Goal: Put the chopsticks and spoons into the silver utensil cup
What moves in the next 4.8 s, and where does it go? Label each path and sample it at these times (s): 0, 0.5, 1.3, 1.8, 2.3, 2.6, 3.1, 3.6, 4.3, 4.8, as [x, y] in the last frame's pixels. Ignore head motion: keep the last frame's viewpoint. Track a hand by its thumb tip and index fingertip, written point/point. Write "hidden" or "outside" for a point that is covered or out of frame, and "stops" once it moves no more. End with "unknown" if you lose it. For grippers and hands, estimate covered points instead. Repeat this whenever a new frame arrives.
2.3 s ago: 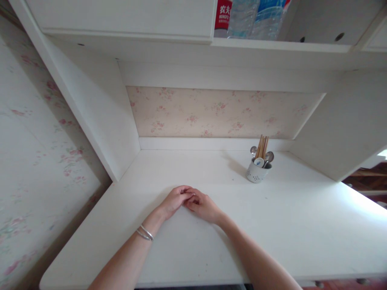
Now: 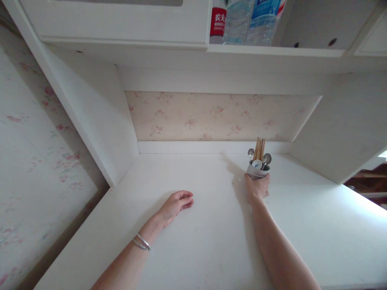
silver utensil cup: [257, 172] [218, 175] [192, 182] [182, 184] [180, 205] [190, 198] [190, 198] [187, 201] [209, 205] [210, 201]
bunch of chopsticks and spoons: [259, 155] [210, 157] [168, 186] [161, 186] [162, 188] [169, 185] [171, 185] [168, 186] [164, 169] [168, 162]
left hand: [192, 199]/[193, 196] [183, 187]/[184, 181] [155, 181]/[161, 176] [151, 180]/[158, 178] [154, 179]/[163, 180] [160, 177]/[169, 178] [173, 178]/[173, 178] [168, 177]/[169, 180] [166, 152]/[165, 155] [178, 158]/[175, 155]
right hand: [246, 174]/[268, 172] [217, 181]/[220, 173] [198, 193]/[194, 174] [192, 188]/[187, 179] [189, 197]/[184, 200] [198, 189]/[191, 193] [198, 189]/[191, 193] [195, 193]/[189, 196] [208, 203]/[201, 201] [209, 205]/[201, 201]

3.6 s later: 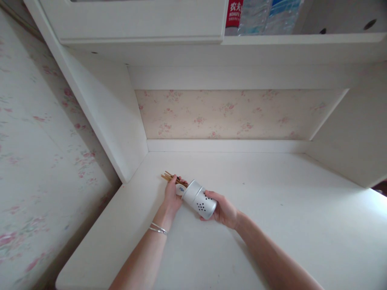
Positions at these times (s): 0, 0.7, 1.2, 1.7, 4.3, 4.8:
silver utensil cup: [200, 201] [217, 208] [216, 208] [216, 206] [225, 175] [203, 150]
bunch of chopsticks and spoons: [178, 184] [172, 168] [175, 161] [176, 163] [172, 165] [172, 165]
left hand: [178, 175]/[179, 178] [176, 150]/[174, 153] [186, 156]/[184, 153] [187, 158]/[185, 157] [166, 152]/[168, 149] [173, 182]/[173, 183]
right hand: [206, 192]/[200, 195] [220, 202]/[212, 201] [221, 204]/[212, 200] [221, 206]/[212, 200] [229, 177]/[221, 177] [199, 154]/[206, 152]

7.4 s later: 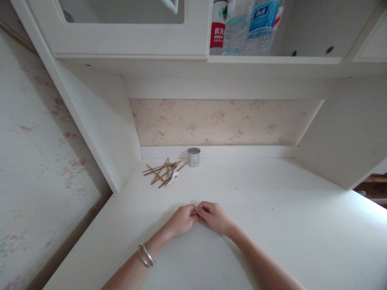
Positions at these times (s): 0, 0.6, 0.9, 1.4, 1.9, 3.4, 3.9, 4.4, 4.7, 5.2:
bunch of chopsticks and spoons: [165, 172] [165, 172] [165, 172] [165, 172] [165, 172] [165, 172] [165, 172] [166, 173] [166, 173] [166, 184]
left hand: [197, 216]/[201, 217] [197, 215]/[201, 216] [198, 216]/[202, 217] [197, 216]/[201, 216] [197, 216]/[202, 216] [197, 216]/[201, 217] [195, 214]/[199, 213] [181, 166]/[178, 161] [182, 168]/[180, 161] [180, 180]/[178, 171]

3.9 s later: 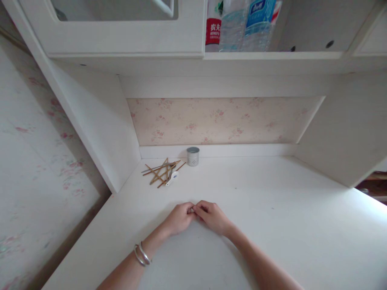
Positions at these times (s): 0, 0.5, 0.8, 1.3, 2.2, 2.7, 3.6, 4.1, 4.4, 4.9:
silver utensil cup: [193, 156] [193, 156] [193, 156] [193, 156] [193, 156] [193, 156] [208, 197] [204, 196] stops
bunch of chopsticks and spoons: [164, 172] [168, 172] [168, 171] [167, 183] [158, 209] [162, 208] stops
left hand: [194, 213]/[198, 212] [180, 166]/[177, 161] [182, 167]/[179, 160] [179, 179]/[177, 170] [175, 198]/[174, 187] [159, 193]/[160, 194] [155, 192]/[155, 192] [157, 192]/[157, 192] [162, 197]/[163, 196] [160, 196]/[164, 194]
right hand: [196, 207]/[196, 214] [196, 210]/[193, 213] [196, 210]/[194, 214] [196, 211]/[194, 215] [190, 191]/[189, 187] [193, 157]/[196, 154] [215, 200]/[213, 197] [221, 202]/[219, 192] [220, 196]/[219, 191] [218, 198]/[215, 194]

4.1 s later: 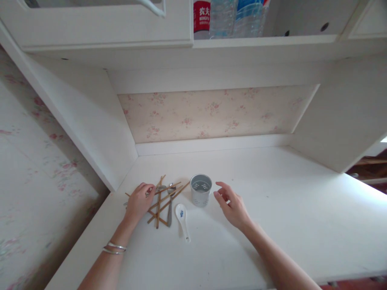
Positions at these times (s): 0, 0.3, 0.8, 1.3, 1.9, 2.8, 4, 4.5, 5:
wooden chopstick: [162, 191] [162, 191] [162, 190] [165, 182] [174, 150] [198, 167] stops
wooden chopstick: [148, 210] [148, 210] [148, 210] [148, 210] [148, 210] [148, 210] [146, 204] [144, 203] [157, 179]
left hand: [155, 188]/[155, 189] [160, 193]/[161, 192] [158, 192]/[162, 190] [160, 188]/[165, 182] [179, 159]/[178, 153] [200, 172]/[200, 170] unknown
right hand: [217, 194]/[215, 185] [216, 189]/[215, 184] [214, 191]/[212, 187] [214, 191]/[212, 187] [216, 191]/[213, 187] [214, 193]/[212, 188] [138, 207]/[140, 202] [140, 208]/[139, 201] [156, 175]/[155, 168]

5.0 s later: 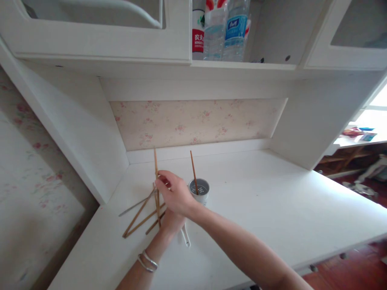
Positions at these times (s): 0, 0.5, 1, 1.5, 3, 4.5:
wooden chopstick: [157, 186] [205, 160] [198, 172] stops
wooden chopstick: [159, 208] [159, 208] [159, 208] [159, 208] [160, 203] [193, 169]
left hand: [187, 205]/[189, 205] [188, 202]/[191, 203] [188, 200]/[189, 194] [189, 199]/[190, 193] [166, 197]/[162, 207] [197, 168]/[195, 167]
right hand: [159, 181]/[156, 175] [205, 157]/[204, 156] [199, 170]/[197, 172] [199, 173]/[197, 175] [215, 181]/[209, 180] [216, 181]/[207, 180]

